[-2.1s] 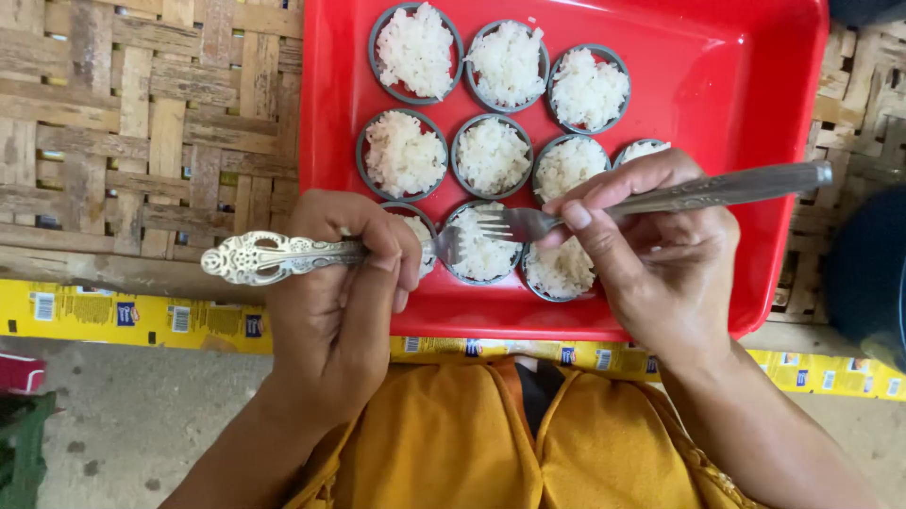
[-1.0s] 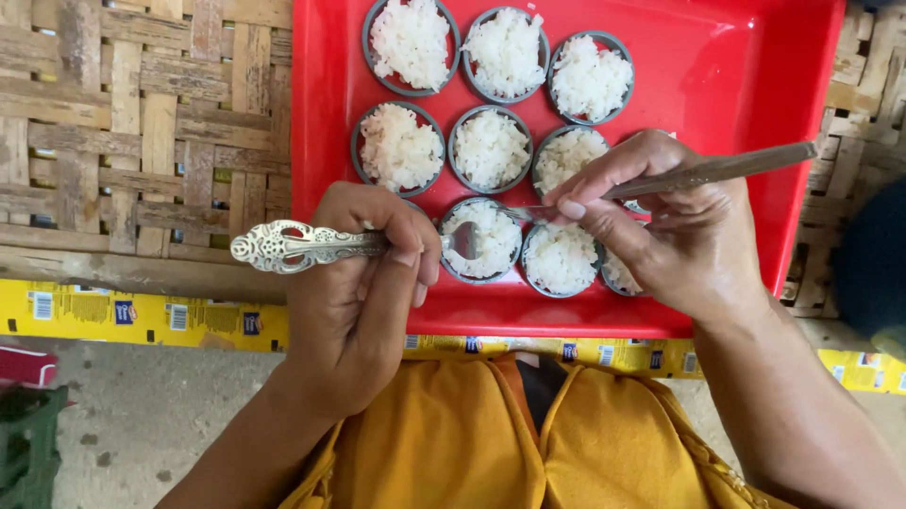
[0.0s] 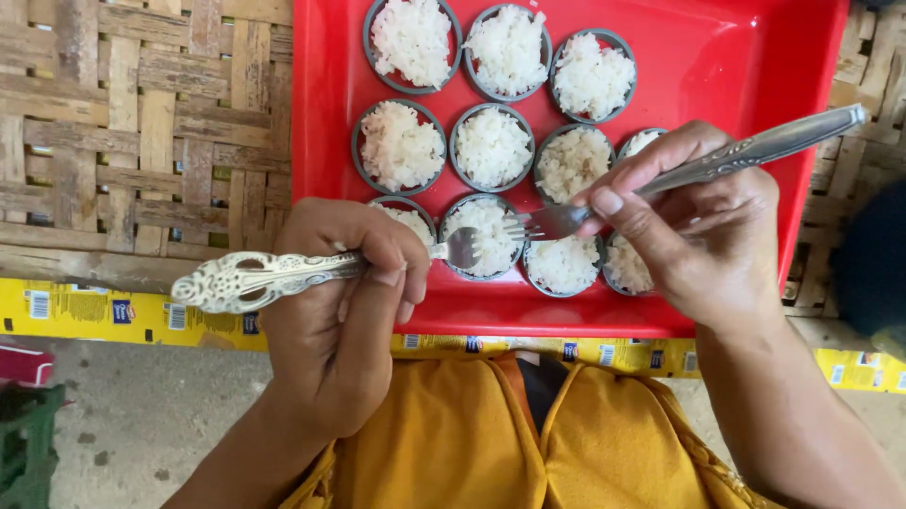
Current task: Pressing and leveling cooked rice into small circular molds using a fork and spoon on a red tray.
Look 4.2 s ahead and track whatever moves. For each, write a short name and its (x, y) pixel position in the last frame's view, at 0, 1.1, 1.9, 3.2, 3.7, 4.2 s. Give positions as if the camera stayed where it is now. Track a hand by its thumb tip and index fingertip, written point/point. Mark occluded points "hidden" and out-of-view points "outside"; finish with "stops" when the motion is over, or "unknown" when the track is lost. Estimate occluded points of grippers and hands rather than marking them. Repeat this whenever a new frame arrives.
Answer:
fork with ornate openwork handle: (337, 266) (353, 284) (351, 278) (185, 265) (229, 288) (207, 300)
fork with slim steel handle: (682, 174) (680, 204) (667, 235) (645, 201) (564, 195) (571, 195)
left hand: (384, 253)/(387, 268) (391, 273)/(399, 285) (392, 273)/(397, 282) (252, 244)/(224, 254) (272, 267)/(287, 280) (248, 282)/(259, 291)
right hand: (597, 200)/(621, 190) (595, 223)/(619, 219) (575, 248)/(596, 240) (565, 217)/(595, 210) (487, 214)/(509, 214) (499, 201)/(522, 206)

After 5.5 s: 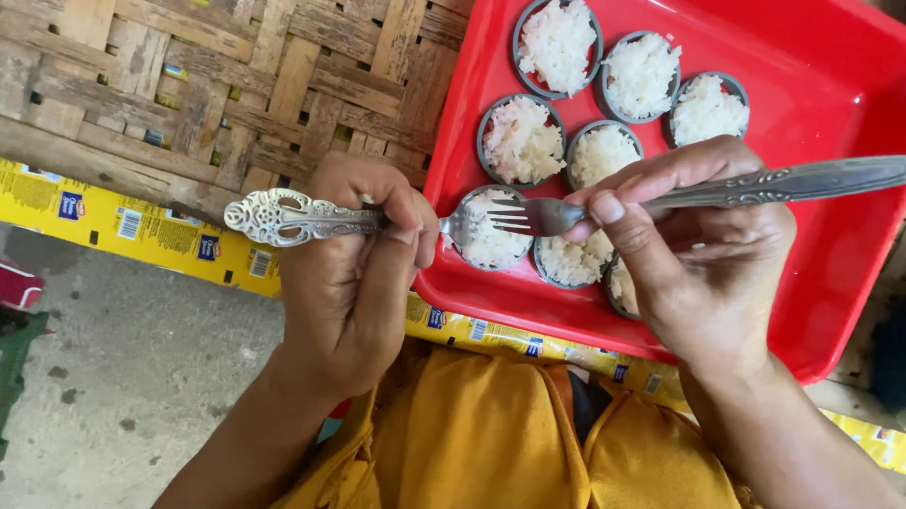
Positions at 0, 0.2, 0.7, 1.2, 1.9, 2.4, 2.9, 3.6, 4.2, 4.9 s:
fork with ornate openwork handle: (354, 222) (346, 241) (280, 278) (318, 274) (345, 253) (352, 252) (356, 250) (369, 257) (407, 264) (373, 228)
fork with slim steel handle: (701, 195) (681, 192) (654, 188) (645, 201) (654, 204) (669, 229) (695, 237) (716, 233) (729, 239) (779, 197)
left hand: (398, 212)/(405, 225) (392, 229)/(399, 243) (353, 254)/(332, 269) (366, 256)/(362, 268) (385, 238)/(388, 255) (396, 239)/(399, 251) (397, 236)/(403, 252) (412, 246)/(420, 260) (448, 265)/(455, 268) (429, 216)/(426, 228)
right hand: (601, 198)/(640, 198) (579, 200)/(602, 198) (565, 193)/(577, 201) (555, 212)/(574, 214) (558, 218)/(572, 216) (570, 244)/(586, 237) (604, 247)/(629, 243) (619, 230)/(644, 234) (617, 238)/(645, 239) (677, 196)/(711, 195)

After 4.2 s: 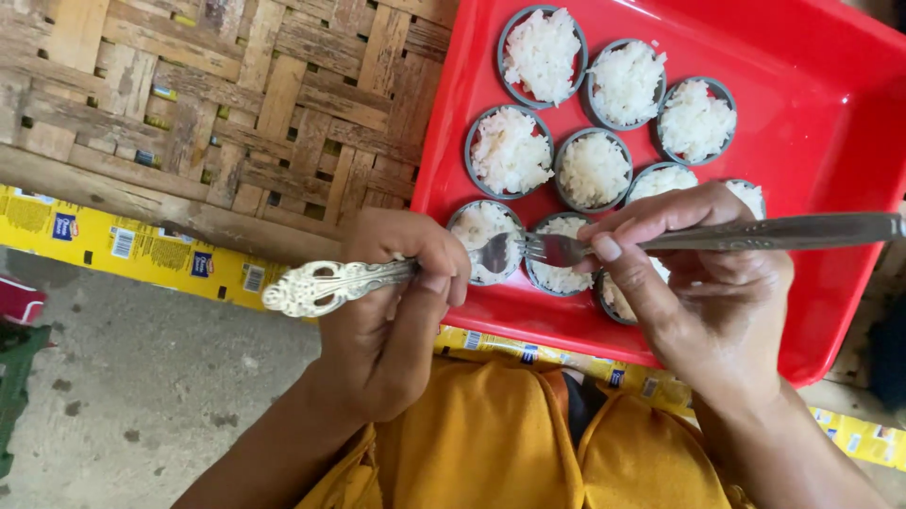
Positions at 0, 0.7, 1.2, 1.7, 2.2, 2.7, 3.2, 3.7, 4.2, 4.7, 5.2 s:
fork with ornate openwork handle: (391, 273) (353, 239) (425, 155) (432, 164) (410, 150) (408, 153) (397, 184) (394, 161) (384, 182) (370, 176) (339, 186)
fork with slim steel handle: (711, 238) (757, 195) (784, 122) (789, 123) (796, 123) (781, 113) (761, 116) (735, 128) (739, 127) (789, 141) (740, 149)
left hand: (432, 272)/(439, 275) (409, 226)/(406, 238) (476, 150)/(489, 161) (467, 148)/(472, 159) (454, 139)/(456, 153) (450, 140)/(455, 158) (445, 161)/(440, 184) (441, 149)/(435, 163) (424, 162)/(423, 180) (414, 155)/(411, 172) (397, 165)/(389, 180)
right hand: (602, 240)/(629, 241) (659, 196)/(691, 195) (668, 116)/(716, 121) (667, 133)/(700, 138) (686, 125)/(723, 126) (677, 105)/(709, 112) (655, 109)/(687, 115) (644, 133)/(672, 134) (633, 139)/(668, 135) (677, 139)/(718, 137) (632, 165)/(665, 159)

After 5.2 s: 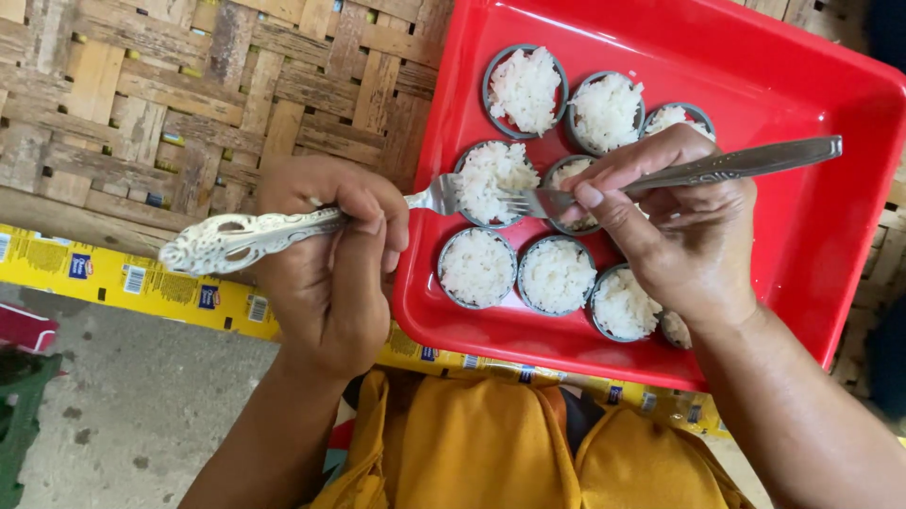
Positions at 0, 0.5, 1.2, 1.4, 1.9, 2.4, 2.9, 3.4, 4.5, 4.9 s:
fork with ornate openwork handle: (320, 222) (379, 225) (374, 231) (368, 243) (372, 221) (399, 189) (371, 193) (362, 205) (366, 225) (336, 164)
fork with slim steel handle: (668, 177) (676, 184) (719, 170) (677, 183) (698, 146) (699, 126) (677, 138) (672, 131) (666, 165) (759, 54)
left hand: (368, 204)/(360, 215) (411, 217)/(417, 228) (410, 221)/(416, 232) (408, 226)/(406, 242) (418, 205)/(416, 221) (440, 177)/(448, 195) (407, 185)/(402, 191) (396, 192)/(396, 203) (403, 209)/(403, 221) (391, 151)/(380, 160)
right hand: (582, 195)/(607, 189) (588, 195)/(611, 191) (607, 183)/(636, 180) (584, 198)/(609, 191) (600, 156)/(625, 154) (602, 144)/(627, 139) (596, 153)/(623, 147) (595, 147)/(622, 141) (572, 189)/(592, 177) (655, 54)/(697, 52)

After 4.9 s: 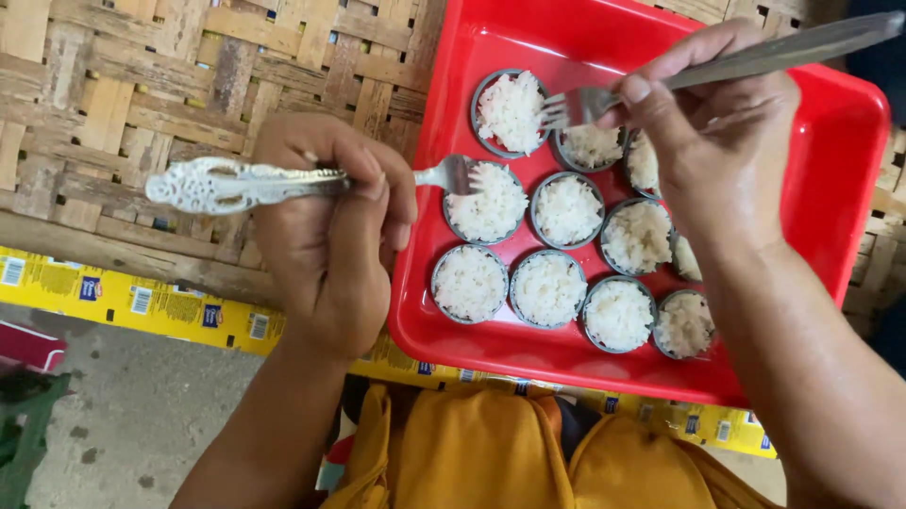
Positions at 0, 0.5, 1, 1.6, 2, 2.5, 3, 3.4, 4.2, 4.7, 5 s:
fork with ornate openwork handle: (320, 182) (410, 88) (401, 94) (402, 96) (403, 88) (418, 83) (415, 81) (420, 79) (424, 90) (395, 107) (363, 127)
fork with slim steel handle: (719, 68) (716, 81) (735, 76) (748, 61) (688, 75) (771, 31) (743, 25) (772, 6) (718, 30) (722, 38) (667, 65)
left hand: (371, 169)/(360, 177) (456, 86)/(469, 92) (442, 95)/(444, 98) (443, 94)/(449, 99) (450, 77)/(449, 91) (463, 79)/(463, 88) (463, 77)/(464, 84) (463, 71)/(470, 81) (463, 84)/(470, 92) (437, 97)/(443, 110) (399, 118)/(398, 120)
right hand: (624, 73)/(662, 69) (618, 88)/(645, 94) (646, 77)/(680, 79) (655, 62)/(695, 60) (599, 82)/(637, 78) (664, 24)/(695, 36) (627, 32)/(627, 55) outside/(713, 3) (619, 36)/(669, 29) (622, 44)/(665, 44) (580, 80)/(609, 74)

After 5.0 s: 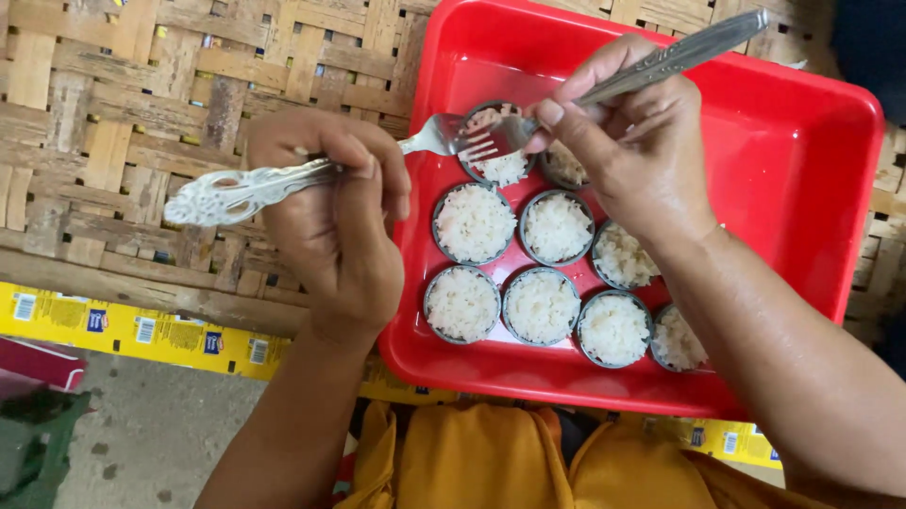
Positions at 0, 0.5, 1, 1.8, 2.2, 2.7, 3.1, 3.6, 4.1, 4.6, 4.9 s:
fork with ornate openwork handle: (323, 170) (362, 157) (369, 167) (376, 161) (398, 155) (504, 83) (509, 82) (506, 85) (524, 97) stops
fork with slim steel handle: (614, 86) (630, 94) (627, 92) (660, 97) (707, 100) (784, 110) (767, 106) (758, 117) (803, 104) (761, 108) (760, 110)
left hand: (357, 158)/(353, 161) (398, 147)/(402, 159) (409, 155)/(416, 161) (412, 155)/(419, 160) (437, 150)/(441, 161) (549, 93)/(551, 106) (536, 95)/(546, 101) (532, 97)/(542, 104) (559, 108)/(563, 116) (565, 115)/(571, 122) (571, 111)/(572, 115)
right hand: (537, 105)/(562, 98) (548, 126)/(573, 115) (547, 115)/(566, 110) (570, 119)/(590, 119) (612, 115)/(645, 106) (706, 95)/(741, 103) (694, 100)/(725, 106) (678, 120)/(715, 118) (715, 97)/(759, 100) (683, 109)/(718, 105) (680, 111)/(715, 111)

